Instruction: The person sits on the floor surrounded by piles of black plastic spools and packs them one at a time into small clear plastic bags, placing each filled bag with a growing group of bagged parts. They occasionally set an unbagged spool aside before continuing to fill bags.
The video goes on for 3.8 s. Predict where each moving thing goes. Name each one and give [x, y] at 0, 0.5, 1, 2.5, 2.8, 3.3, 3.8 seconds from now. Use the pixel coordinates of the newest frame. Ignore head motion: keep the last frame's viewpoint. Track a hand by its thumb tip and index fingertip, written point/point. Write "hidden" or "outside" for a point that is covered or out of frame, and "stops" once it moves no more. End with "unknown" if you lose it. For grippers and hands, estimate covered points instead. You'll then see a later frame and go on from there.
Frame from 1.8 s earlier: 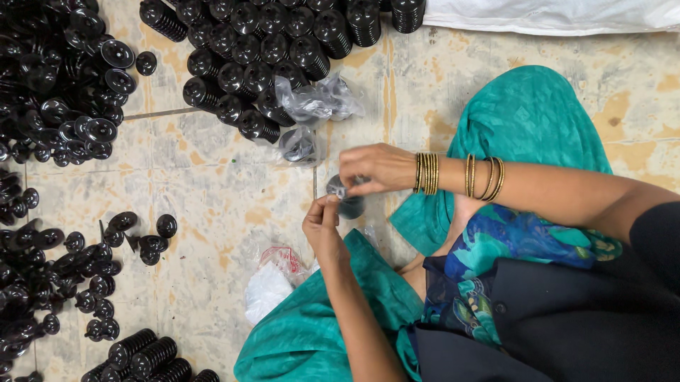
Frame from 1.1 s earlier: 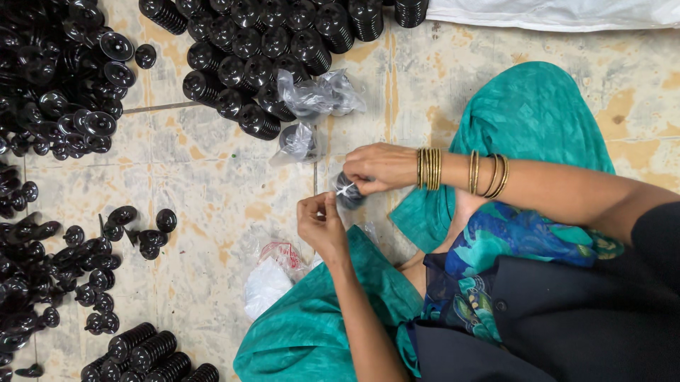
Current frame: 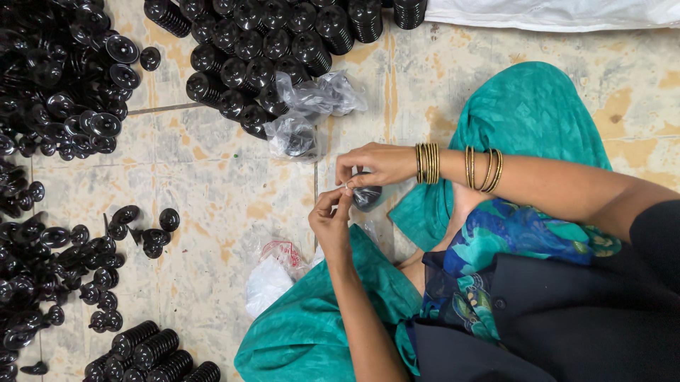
right hand: [352, 189]/[345, 179] [355, 190]/[344, 180] [358, 196]/[346, 188] [354, 190]/[352, 184] [355, 187]/[359, 182] [357, 188]/[355, 181] [359, 185]/[363, 174]

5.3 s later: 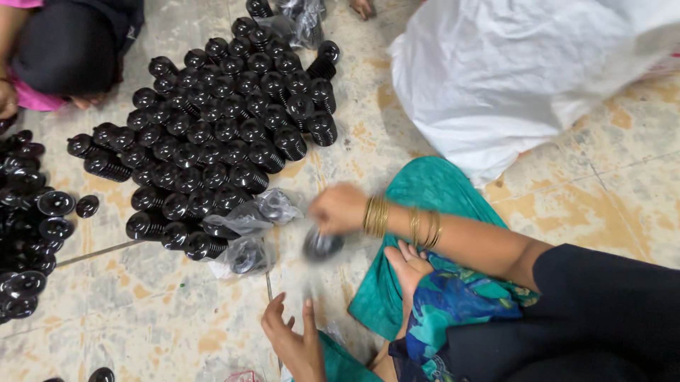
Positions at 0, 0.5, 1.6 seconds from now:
clear bag with black spool stack: [276, 206] [276, 206] [304, 263]
left hand: [305, 303]/[285, 297] [285, 305]/[272, 298] [293, 271]/[289, 264]
right hand: [325, 225]/[326, 217] [315, 170]/[306, 156] [316, 276]/[281, 249]

